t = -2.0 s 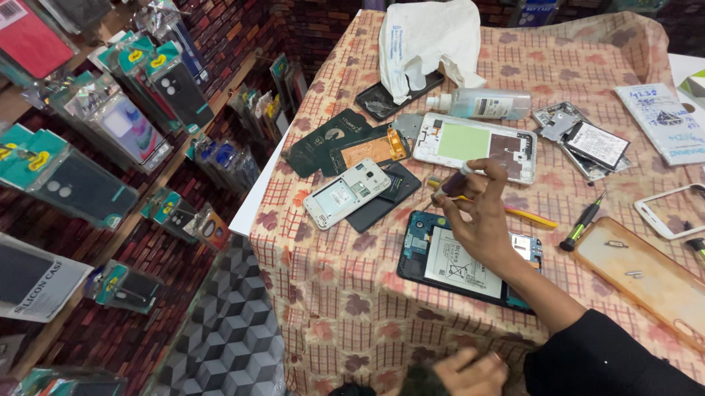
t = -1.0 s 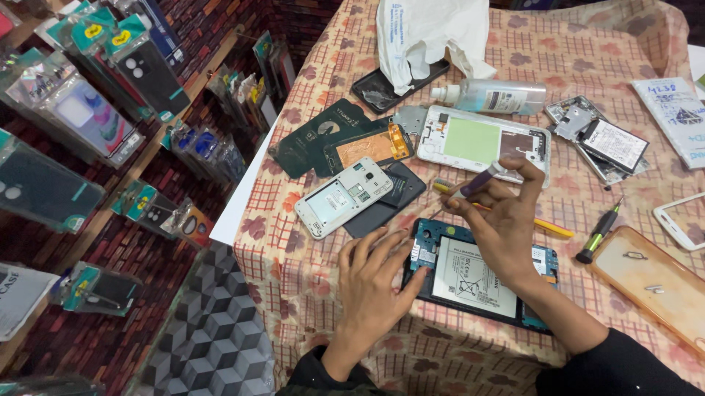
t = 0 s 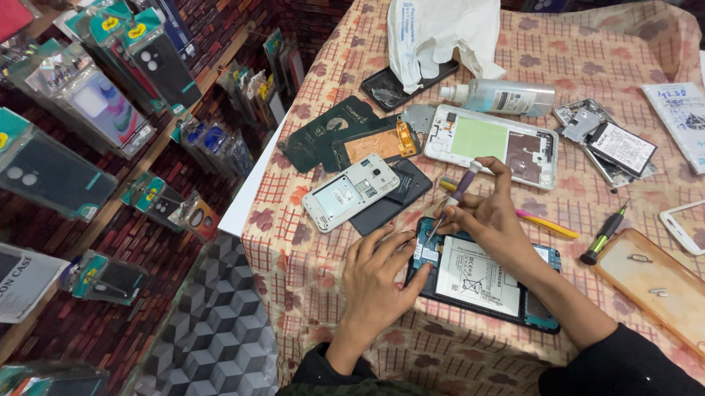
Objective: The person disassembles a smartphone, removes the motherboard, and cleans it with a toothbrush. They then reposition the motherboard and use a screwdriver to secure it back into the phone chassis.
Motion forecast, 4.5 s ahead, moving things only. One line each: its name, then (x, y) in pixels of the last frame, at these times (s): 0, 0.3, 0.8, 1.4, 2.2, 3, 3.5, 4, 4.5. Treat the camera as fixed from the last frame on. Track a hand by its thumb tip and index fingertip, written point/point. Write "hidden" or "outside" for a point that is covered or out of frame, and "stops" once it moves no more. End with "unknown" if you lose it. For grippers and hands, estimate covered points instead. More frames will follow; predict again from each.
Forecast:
purple-handled precision screwdriver: (457, 195) (454, 193) (457, 194) (453, 197) (452, 196) (450, 236) (463, 211) (467, 205) (450, 264)
left hand: (425, 267)/(412, 247) (424, 267)/(413, 248) (412, 254)/(412, 227) (411, 266)/(413, 238) (414, 268)/(417, 245) (414, 265)/(419, 242) stops
right hand: (452, 208)/(474, 163) (450, 209)/(470, 169) (449, 204)/(475, 165) (443, 212)/(471, 170) (442, 214)/(466, 168) (440, 241)/(454, 229) (455, 228)/(485, 184) (454, 224)/(483, 180) (450, 271)/(435, 250)

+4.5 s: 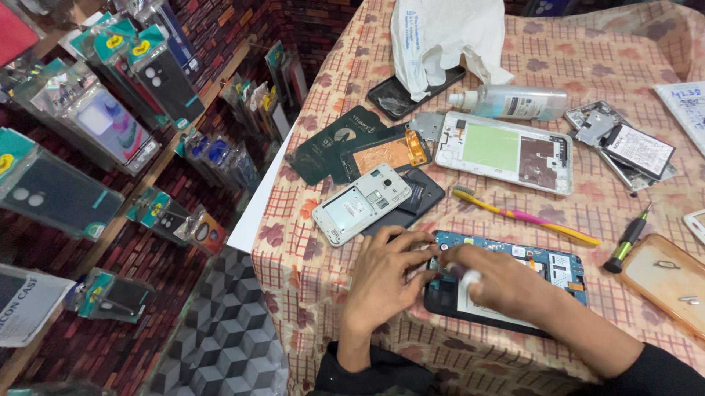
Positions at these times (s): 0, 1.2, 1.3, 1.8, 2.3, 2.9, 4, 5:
purple-handled precision screwdriver: (462, 273) (470, 214) (473, 211) (467, 223) (467, 227) (465, 230) (473, 215) (469, 221)
left hand: (429, 276)/(434, 253) (434, 274)/(430, 247) (433, 275)/(432, 244) (435, 275)/(429, 244) (434, 276)/(429, 246) (432, 277)/(428, 247) (437, 277)/(431, 253) (442, 288)/(431, 252)
right hand: (462, 280)/(446, 259) (454, 241)/(494, 181) (455, 242)/(499, 177) (449, 248)/(491, 205) (447, 251)/(491, 204) (446, 255)/(485, 215) (456, 247)/(496, 179) (455, 255)/(489, 192)

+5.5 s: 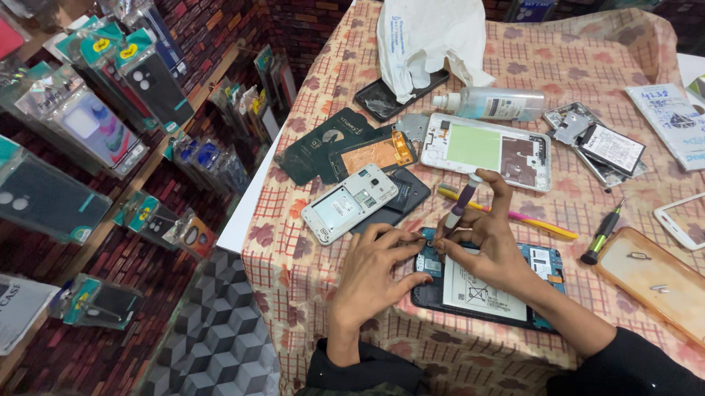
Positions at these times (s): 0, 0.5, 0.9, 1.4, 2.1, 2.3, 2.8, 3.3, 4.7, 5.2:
purple-handled precision screwdriver: (457, 211) (458, 211) (457, 213) (447, 245) (458, 214) (459, 206) (459, 204) (459, 204) stops
right hand: (444, 241)/(477, 174) (444, 241)/(477, 173) (445, 243)/(478, 176) (434, 257)/(453, 231) (444, 244)/(480, 178) (443, 239)/(479, 170) stops

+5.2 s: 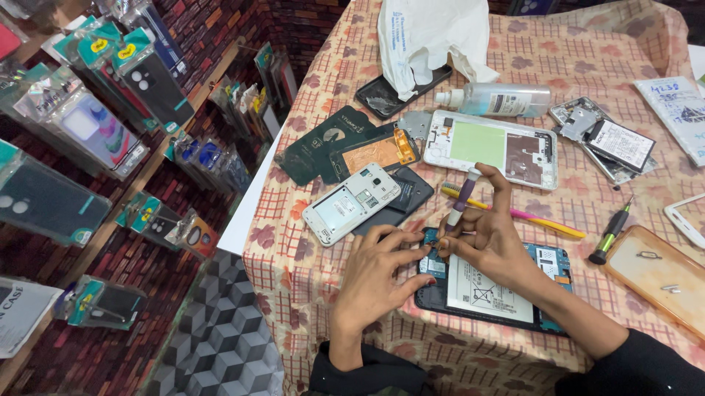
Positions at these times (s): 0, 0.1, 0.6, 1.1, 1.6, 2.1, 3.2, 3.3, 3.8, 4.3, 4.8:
purple-handled precision screwdriver: (458, 206) (459, 206) (462, 204) (460, 203) (458, 207) (455, 226) (457, 202) (455, 214) (462, 205) (473, 189) (468, 197)
left hand: (431, 283)/(425, 254) (430, 284)/(424, 254) (433, 283)/(426, 254) (430, 280)/(424, 251) (430, 282)/(424, 253) (427, 279)/(420, 253) (426, 278)/(420, 246) (424, 280)/(418, 249) (424, 277)/(418, 246) (422, 278)/(414, 230) (424, 274)/(415, 235)
right hand: (445, 240)/(477, 168) (446, 240)/(478, 168) (447, 239)/(481, 167) (447, 237)/(478, 167) (447, 241)/(477, 168) (442, 249)/(475, 205) (445, 234)/(475, 170) (443, 240)/(475, 186) (444, 229)/(483, 175) (453, 214)/(496, 159) (449, 217)/(497, 166)

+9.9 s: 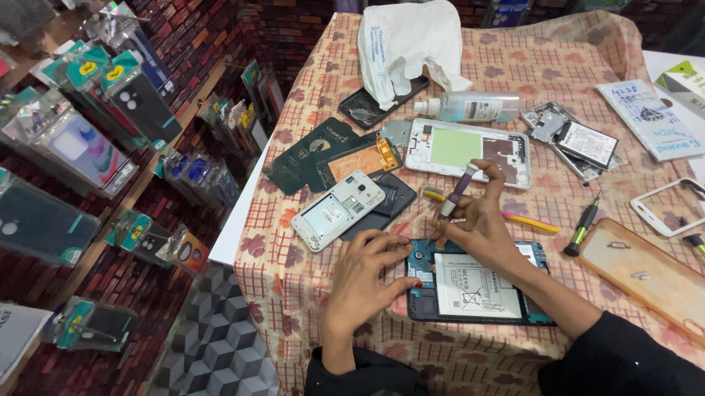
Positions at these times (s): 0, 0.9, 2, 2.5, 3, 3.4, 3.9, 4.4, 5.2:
purple-handled precision screwdriver: (454, 197) (453, 216) (483, 184) (476, 201) (470, 229) (481, 200) (482, 204) (485, 210) (483, 210)
left hand: (418, 285)/(409, 250) (418, 285)/(409, 250) (408, 284)/(401, 242) (435, 255)/(432, 250) (434, 252)/(434, 247) (440, 250)/(439, 244) stops
right hand: (439, 222)/(471, 166) (436, 233)/(460, 196) (470, 213)/(502, 147) (458, 222)/(497, 169) (452, 242)/(488, 211) (468, 224)/(504, 167) (467, 226)/(503, 169) (470, 230)/(508, 178) (467, 232)/(487, 186)

